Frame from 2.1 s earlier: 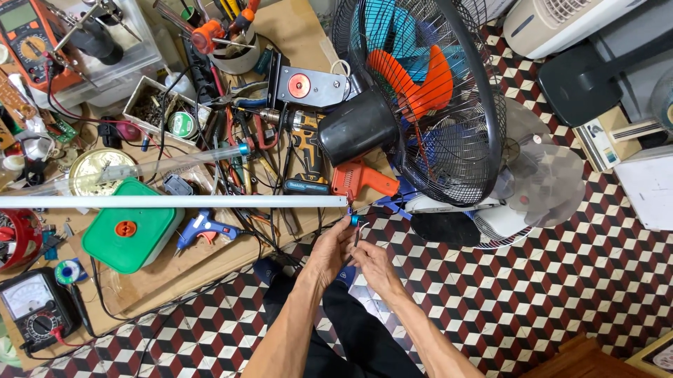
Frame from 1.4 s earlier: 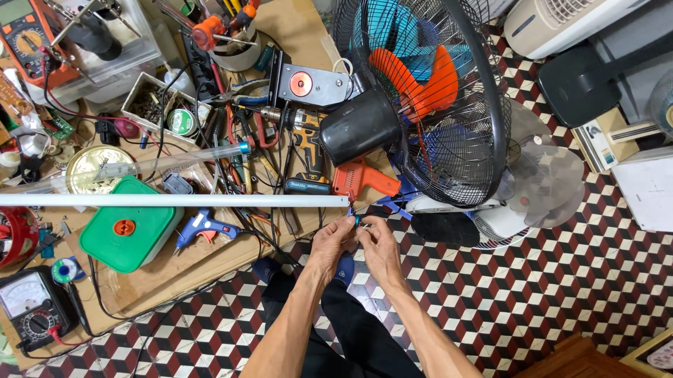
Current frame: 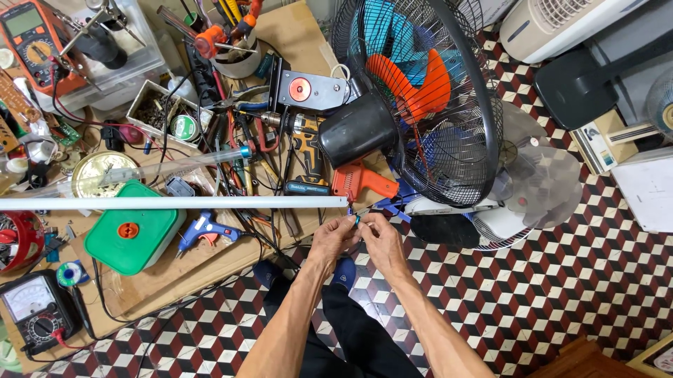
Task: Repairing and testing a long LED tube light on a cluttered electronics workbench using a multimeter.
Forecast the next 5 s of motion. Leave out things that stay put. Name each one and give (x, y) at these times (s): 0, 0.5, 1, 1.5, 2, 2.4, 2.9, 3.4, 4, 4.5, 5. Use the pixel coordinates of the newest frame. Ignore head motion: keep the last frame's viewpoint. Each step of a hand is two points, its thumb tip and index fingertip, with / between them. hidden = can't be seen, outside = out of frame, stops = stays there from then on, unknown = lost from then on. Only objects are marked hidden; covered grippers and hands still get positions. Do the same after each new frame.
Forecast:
thin black wire: (355, 226) (356, 228) (354, 238) (343, 237) hidden hidden hidden hidden hidden hidden hidden
left hand: (351, 217)/(356, 223) (353, 218)/(358, 226) (349, 214)/(353, 220) (328, 224)/(328, 216) (210, 329)/(231, 312) (129, 373)/(156, 352) outside/(92, 369) (78, 373)/(102, 353) outside outside outside
right hand: (361, 225)/(360, 223) (363, 226)/(362, 225) (364, 243)/(365, 237) (361, 282)/(365, 266) (290, 299)/(288, 288) (223, 314)/(223, 304) (140, 330)/(145, 321) (104, 302)/(114, 296) (83, 303)/(94, 299) (97, 295)/(108, 291) outside/(19, 326)

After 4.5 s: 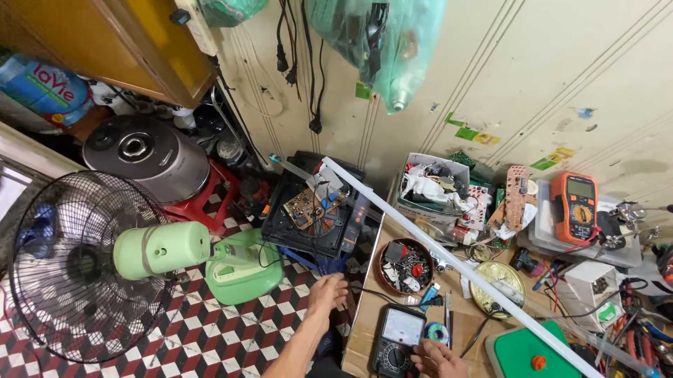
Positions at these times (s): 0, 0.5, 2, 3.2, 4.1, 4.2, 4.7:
black power cord with alligator clips: hidden hidden (316, 203) (317, 178) (321, 177) (321, 178) (311, 206)
left hand: (338, 275)/(342, 276) (303, 258)/(314, 262) (307, 194)/(311, 198) (324, 170)/(320, 167) (327, 171)/(323, 174) (327, 173)/(323, 176) (299, 185)/(300, 193)
right hand: (428, 343)/(422, 340) (392, 318)/(386, 321) (328, 236)/(322, 241) (352, 191)/(357, 176) (353, 185)/(355, 173) stops

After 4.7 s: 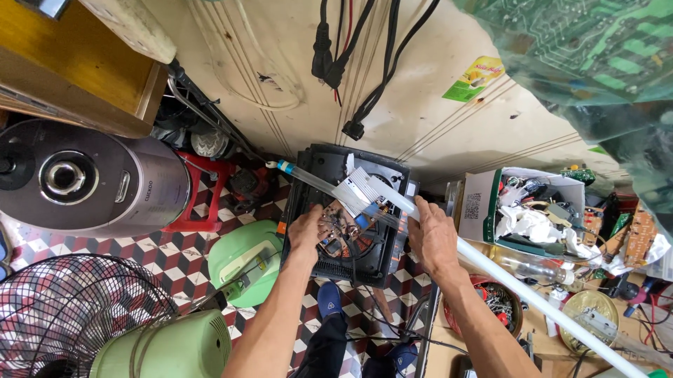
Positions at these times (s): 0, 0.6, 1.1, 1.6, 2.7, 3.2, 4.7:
long white LED tube light: (507, 279) (523, 290) (566, 302) stops
black power cord with alligator clips: (342, 236) (346, 252) (366, 345) outside outside outside outside
left hand: (321, 208)/(322, 216) (312, 239)/(323, 246) (333, 316)/(343, 314) outside outside outside outside
right hand: (411, 222)/(417, 197) (436, 250)/(447, 216) (388, 354)/(378, 321) outside outside outside outside

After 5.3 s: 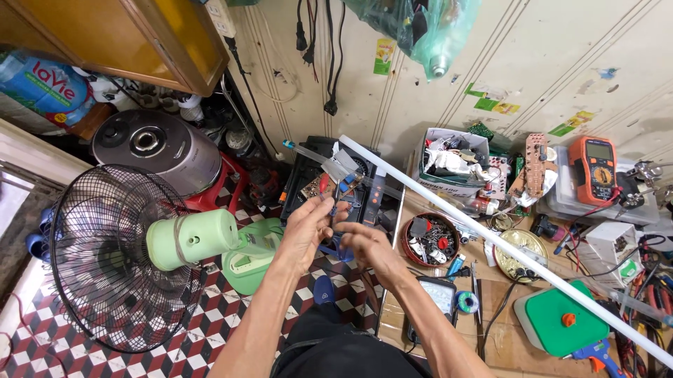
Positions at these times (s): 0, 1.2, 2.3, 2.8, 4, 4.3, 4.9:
black power cord with alligator clips: (334, 215) (350, 215) (346, 156) (353, 29) outside outside outside
left hand: (328, 200)/(334, 197) (337, 247)/(344, 222) (319, 131)/(326, 125) (315, 75)/(336, 81) outside outside outside
right hand: (351, 238)/(337, 229) (359, 189)/(340, 203) (357, 178)/(377, 136) outside outside outside outside

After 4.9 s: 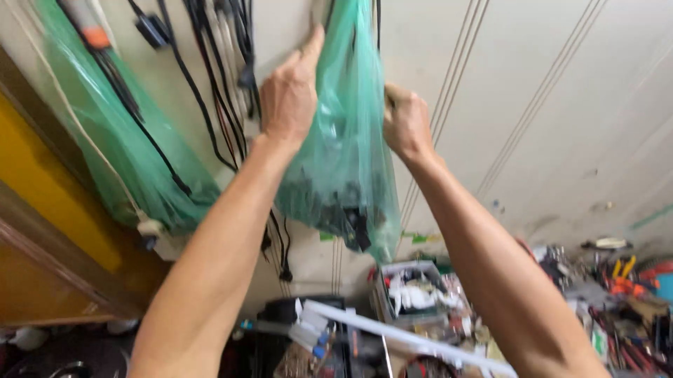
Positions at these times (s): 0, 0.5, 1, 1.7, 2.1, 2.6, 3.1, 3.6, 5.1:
long white LED tube light: (410, 338) (410, 338) (410, 338) (410, 338) (410, 338) (410, 338) outside outside outside
black power cord with alligator clips: (376, 26) (369, 240) stops
left hand: (303, 66)/(317, 32) outside outside outside outside outside outside outside outside
right hand: (385, 98)/(382, 98) outside outside outside outside outside outside outside outside

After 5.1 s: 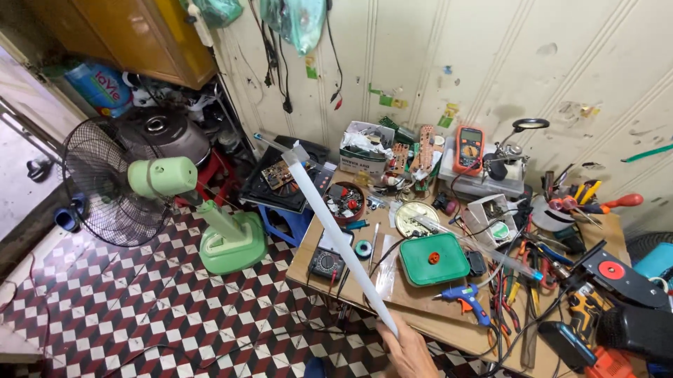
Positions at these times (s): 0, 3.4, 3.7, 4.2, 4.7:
long white LED tube light: (342, 247) (366, 346) stops
left hand: (387, 371)/(382, 352) (292, 257)/(295, 258) (289, 257)/(294, 258) (294, 257)/(299, 263) (296, 264)/(299, 263)
right hand: (383, 328)/(383, 310) outside outside outside outside

